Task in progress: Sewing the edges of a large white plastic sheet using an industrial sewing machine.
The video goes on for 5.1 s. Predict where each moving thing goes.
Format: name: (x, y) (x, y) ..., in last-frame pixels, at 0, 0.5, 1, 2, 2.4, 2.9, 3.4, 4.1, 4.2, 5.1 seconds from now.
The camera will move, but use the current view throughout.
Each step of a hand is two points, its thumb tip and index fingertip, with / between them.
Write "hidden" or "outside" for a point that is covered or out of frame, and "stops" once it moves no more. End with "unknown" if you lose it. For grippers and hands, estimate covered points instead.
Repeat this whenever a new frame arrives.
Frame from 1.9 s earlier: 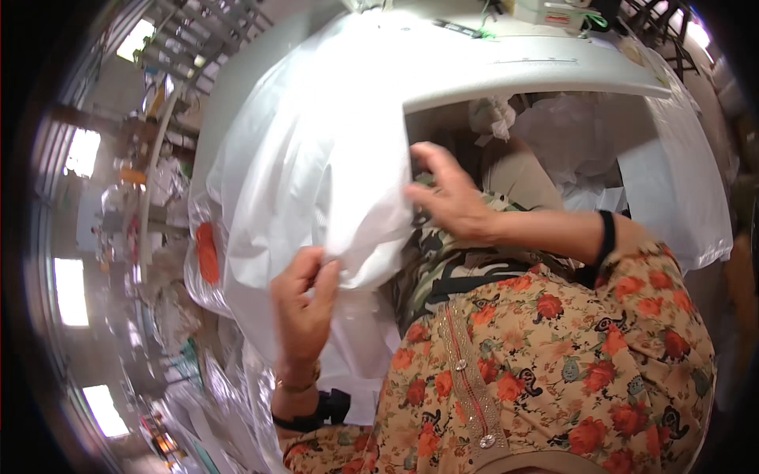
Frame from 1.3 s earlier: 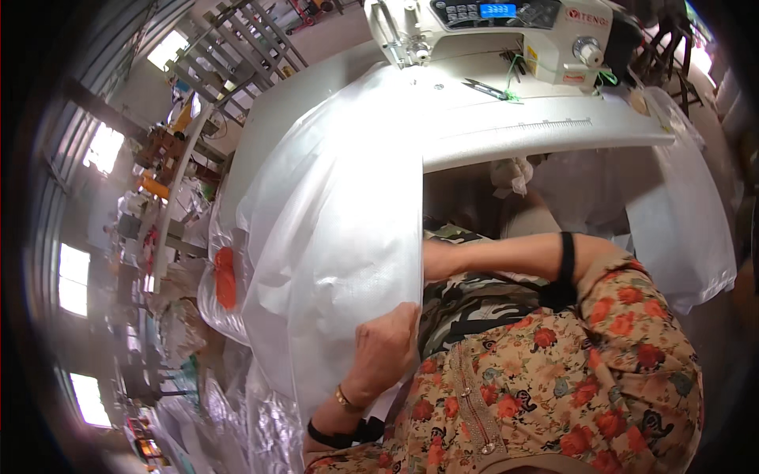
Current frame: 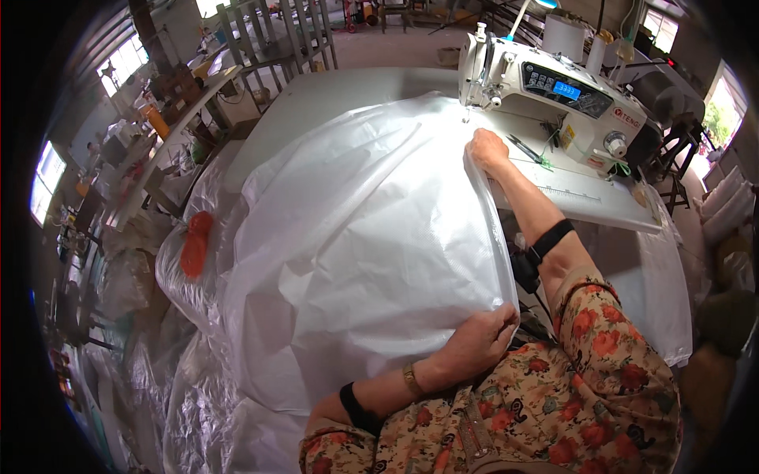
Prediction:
large white plastic sheet: (368, 249) (371, 240) (369, 237) (366, 243) (365, 235) (365, 234) (370, 225) (369, 224) (371, 223) (354, 218)
left hand: (515, 325)/(511, 323) (505, 329)/(498, 327) (489, 337)/(484, 331) (499, 331)/(494, 325) (494, 328)/(490, 322) (495, 322)/(490, 311) (490, 313)/(485, 304) (487, 281)/(481, 276) (491, 278)/(485, 274) (471, 229)/(465, 227)
right hand: (474, 144)/(475, 144) (475, 177)/(476, 169) (476, 169)/(477, 165) (474, 150)/(474, 149) (462, 154)/(463, 156) (473, 172)/(473, 170) (472, 173)/(469, 168) (474, 173)/(472, 166) (474, 183)/(471, 179) (462, 141)/(464, 136)

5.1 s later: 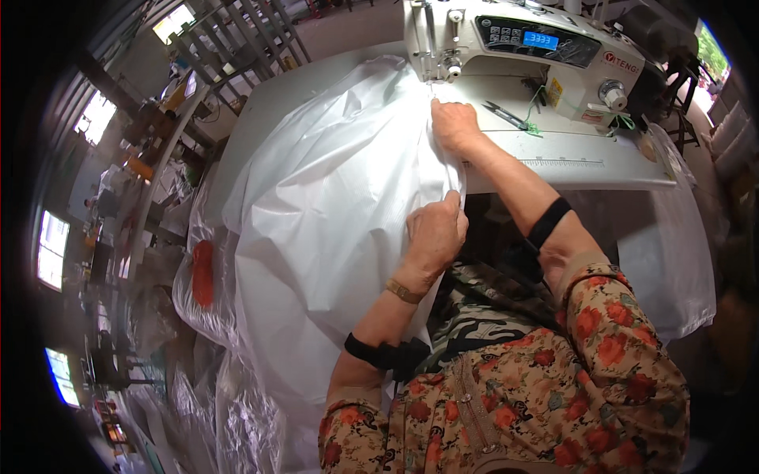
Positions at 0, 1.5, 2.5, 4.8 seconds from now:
large white plastic sheet: (334, 225) (359, 239) (359, 258) (380, 270)
left hand: (457, 216)/(450, 216) (329, 252)/(320, 236) (348, 278)/(336, 261) (380, 307)/(378, 313)
right hand: (435, 117)/(438, 110) (540, 284)/(552, 291) (469, 337)/(452, 337) (508, 319)/(501, 302)

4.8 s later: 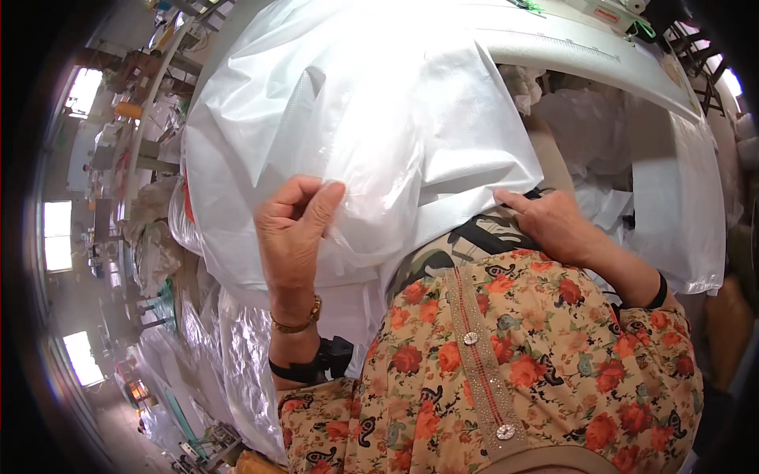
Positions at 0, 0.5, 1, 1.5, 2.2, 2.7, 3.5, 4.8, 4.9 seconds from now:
large white plastic sheet: (350, 148) (355, 144) (304, 162) (305, 155) (307, 102) (288, 103) (314, 126) (315, 108) (313, 108)
left hand: (341, 189)/(341, 197) (330, 175)/(321, 188) (403, 210)/(401, 216) (406, 217)/(417, 219) (239, 161)/(249, 165) (391, 222)/(400, 227) (467, 239)/(461, 240) (473, 190)/(464, 191) (469, 172)/(459, 177)
right hand: (509, 223)/(502, 201) (507, 220)/(500, 204) (443, 303)/(445, 291) (417, 305)/(421, 294) (372, 130)/(395, 94) (317, 201)/(291, 190) outside/(437, 0) (434, 18)/(436, 18) (432, 8)/(433, 8)

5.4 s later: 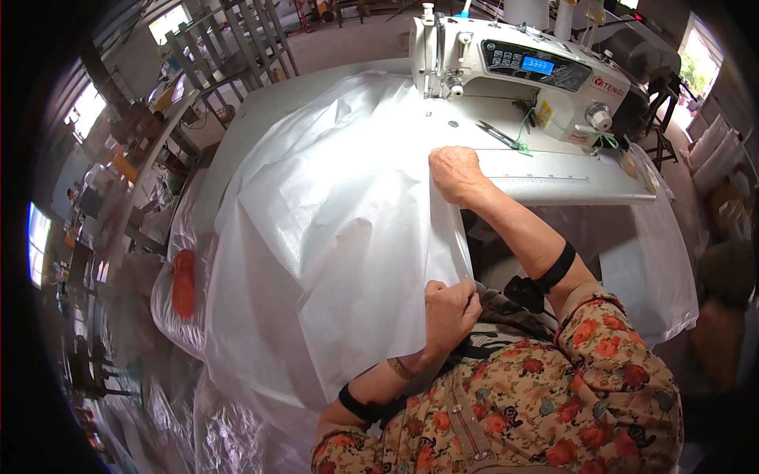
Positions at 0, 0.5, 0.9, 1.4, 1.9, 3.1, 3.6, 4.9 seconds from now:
large white plastic sheet: (330, 237) (328, 234) (328, 240) (330, 245) (331, 246) (333, 254) (341, 254) (334, 230)
left hand: (478, 294)/(468, 298) (462, 255)/(451, 262) (484, 241)/(477, 251) (468, 233)/(455, 248) (468, 226)/(472, 231) (462, 215)/(466, 232) (471, 218)/(473, 229) (470, 230)/(475, 229)
right hand: (445, 169)/(443, 171) (435, 141)/(435, 140) (444, 146)/(450, 146) (435, 144)/(448, 144) (430, 145)/(446, 149) (433, 154)/(446, 159) unknown

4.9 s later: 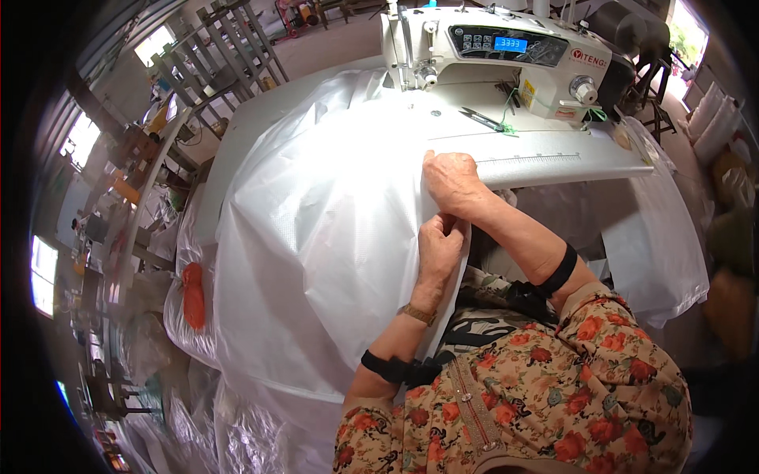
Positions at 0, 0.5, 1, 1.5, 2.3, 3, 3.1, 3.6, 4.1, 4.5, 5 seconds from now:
large white plastic sheet: (326, 231) (317, 229) (315, 234) (311, 231) (299, 229) (295, 223) (295, 220) (300, 221) (312, 198) (307, 194) (302, 193)
left hand: (460, 218)/(466, 216) (439, 198)/(434, 211) (445, 193)/(445, 200) (372, 209)/(368, 172) (340, 157)/(345, 145) (340, 135)/(345, 122) (338, 136)/(344, 125) (411, 159)/(406, 157) (402, 145)/(401, 146) (402, 138)/(402, 136) (404, 142)/(403, 144)
right hand: (436, 175)/(438, 169) (421, 160)/(426, 159) (432, 156)/(432, 153) (433, 172)/(431, 171) (425, 155)/(425, 154) (417, 143)/(420, 143) (419, 143)/(416, 140) (420, 138)/(411, 136) (417, 138)/(409, 136) (416, 129)/(414, 129) (415, 100)/(413, 107)

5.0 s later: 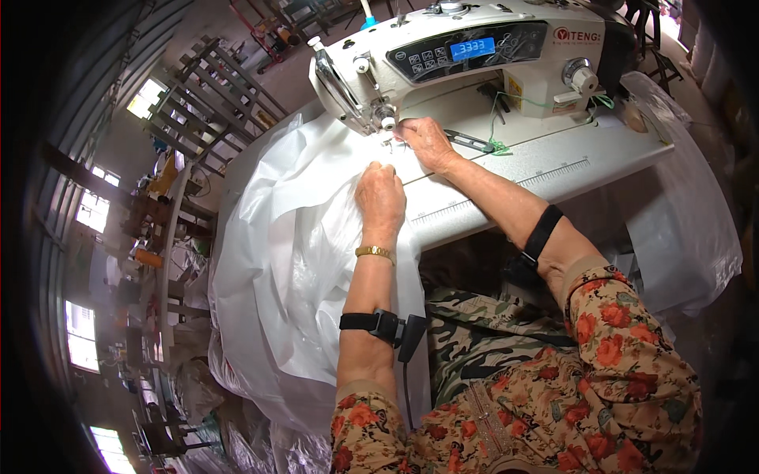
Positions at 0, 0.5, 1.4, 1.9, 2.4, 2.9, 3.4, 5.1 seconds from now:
large white plastic sheet: (302, 255) (300, 264) (314, 300) (324, 344) (344, 353) (364, 345) (370, 379) (313, 293)
left hand: (393, 177)/(392, 180) (395, 182)/(396, 185) (420, 346)/(405, 324) (305, 375)/(268, 373) (298, 385)/(276, 378) (393, 382)/(389, 377) outside (415, 311)/(412, 293)
right hand: (394, 128)/(396, 135) (394, 129)/(396, 136) (433, 236)/(427, 233) (454, 330)/(441, 336) (565, 235)/(546, 189) (436, 344)/(441, 332) (592, 237)/(585, 226) (381, 379)/(375, 369)

